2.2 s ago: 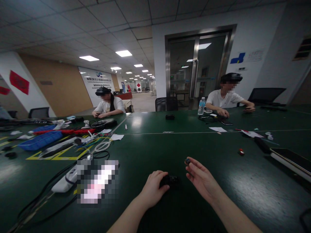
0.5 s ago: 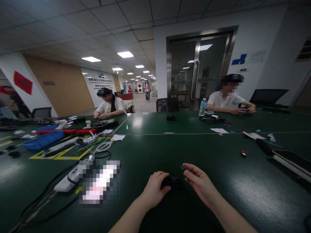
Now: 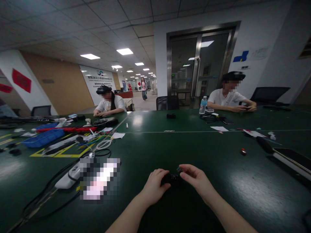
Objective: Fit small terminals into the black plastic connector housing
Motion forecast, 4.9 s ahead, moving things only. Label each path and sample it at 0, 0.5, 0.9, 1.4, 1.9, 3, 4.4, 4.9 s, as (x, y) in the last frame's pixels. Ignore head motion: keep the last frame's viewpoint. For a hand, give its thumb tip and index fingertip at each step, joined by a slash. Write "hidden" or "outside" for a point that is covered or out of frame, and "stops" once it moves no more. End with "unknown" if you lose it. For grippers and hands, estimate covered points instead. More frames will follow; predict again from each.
small metal terminal: (179, 170) (175, 180) (174, 183) (174, 182) stops
right hand: (180, 174)/(178, 167) (177, 184)/(172, 178) (176, 187)/(171, 182) (176, 187)/(171, 180) (177, 187)/(172, 177) (178, 186)/(173, 172) stops

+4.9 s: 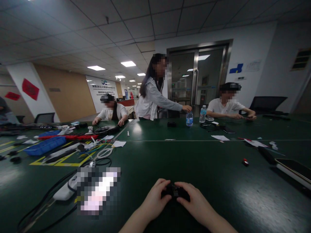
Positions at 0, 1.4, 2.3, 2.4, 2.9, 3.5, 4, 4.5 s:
left hand: (169, 198)/(173, 183) (158, 174)/(172, 184) (165, 180)/(176, 188) (165, 181)/(175, 188) (170, 194)/(166, 177) (171, 199)/(173, 186) (170, 200)/(172, 184) (170, 199)/(171, 183)
right hand: (180, 199)/(175, 185) (179, 198)/(175, 182) (180, 201)/(173, 184) (179, 201)/(173, 185) (179, 200)/(174, 184) (180, 202)/(175, 189) (179, 201)/(174, 193) (180, 198)/(175, 188)

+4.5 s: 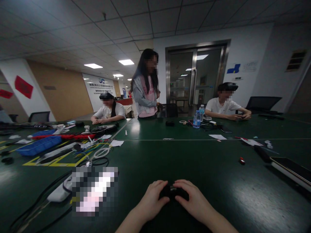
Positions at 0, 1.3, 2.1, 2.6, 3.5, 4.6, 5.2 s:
small metal terminal: (173, 189) (174, 193) (174, 192) (176, 185) (188, 169) (191, 167) (184, 172)
right hand: (178, 197)/(173, 187) (176, 197)/(172, 191) (176, 197)/(172, 192) (178, 188)/(175, 179) (191, 171)/(188, 166) (194, 168)/(192, 163) (186, 175)/(184, 168)

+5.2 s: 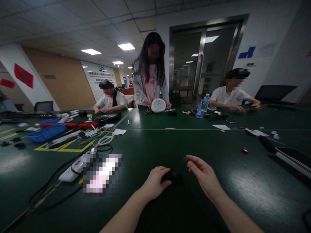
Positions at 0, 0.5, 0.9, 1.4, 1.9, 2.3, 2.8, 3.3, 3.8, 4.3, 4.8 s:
small metal terminal: (186, 159) (180, 165) (176, 174) (175, 178) stops
right hand: (188, 162)/(186, 156) (182, 168)/(179, 162) (178, 177)/(175, 171) (177, 181)/(171, 176) (177, 184)/(171, 179) (178, 181)/(172, 178) (178, 184)/(172, 178) (179, 184)/(172, 178) (178, 184)/(172, 175) stops

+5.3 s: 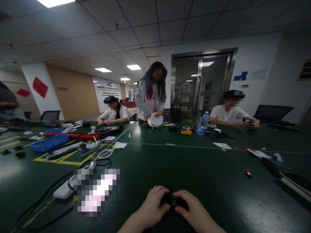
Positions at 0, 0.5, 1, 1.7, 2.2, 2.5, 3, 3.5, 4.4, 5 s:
small metal terminal: (173, 203) (174, 202) (175, 202) (174, 203) (175, 203) (174, 203) (174, 204) (178, 194) (191, 179) (199, 174)
right hand: (178, 208)/(172, 197) (178, 208)/(172, 196) (179, 210)/(173, 197) (181, 197)/(177, 190) (180, 210)/(175, 193) (178, 210)/(173, 200) (177, 209)/(174, 203) (180, 198)/(179, 192) (192, 180)/(190, 177) (202, 174)/(199, 172)

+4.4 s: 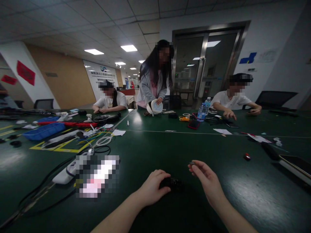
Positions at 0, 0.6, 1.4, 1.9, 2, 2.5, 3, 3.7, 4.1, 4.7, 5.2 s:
small metal terminal: (191, 164) (201, 159) (195, 161) (190, 163) (188, 165) (176, 178) (173, 185) (174, 187) (173, 185) (174, 185) (174, 179)
right hand: (193, 166)/(191, 162) (204, 160)/(200, 157) (196, 164)/(196, 159) (191, 167)/(191, 161) (189, 169)/(189, 162) (180, 181)/(177, 174) (177, 188)/(172, 182) (176, 191)/(172, 186) (175, 188)/(171, 184) (176, 187)/(172, 185) (178, 181)/(174, 181)

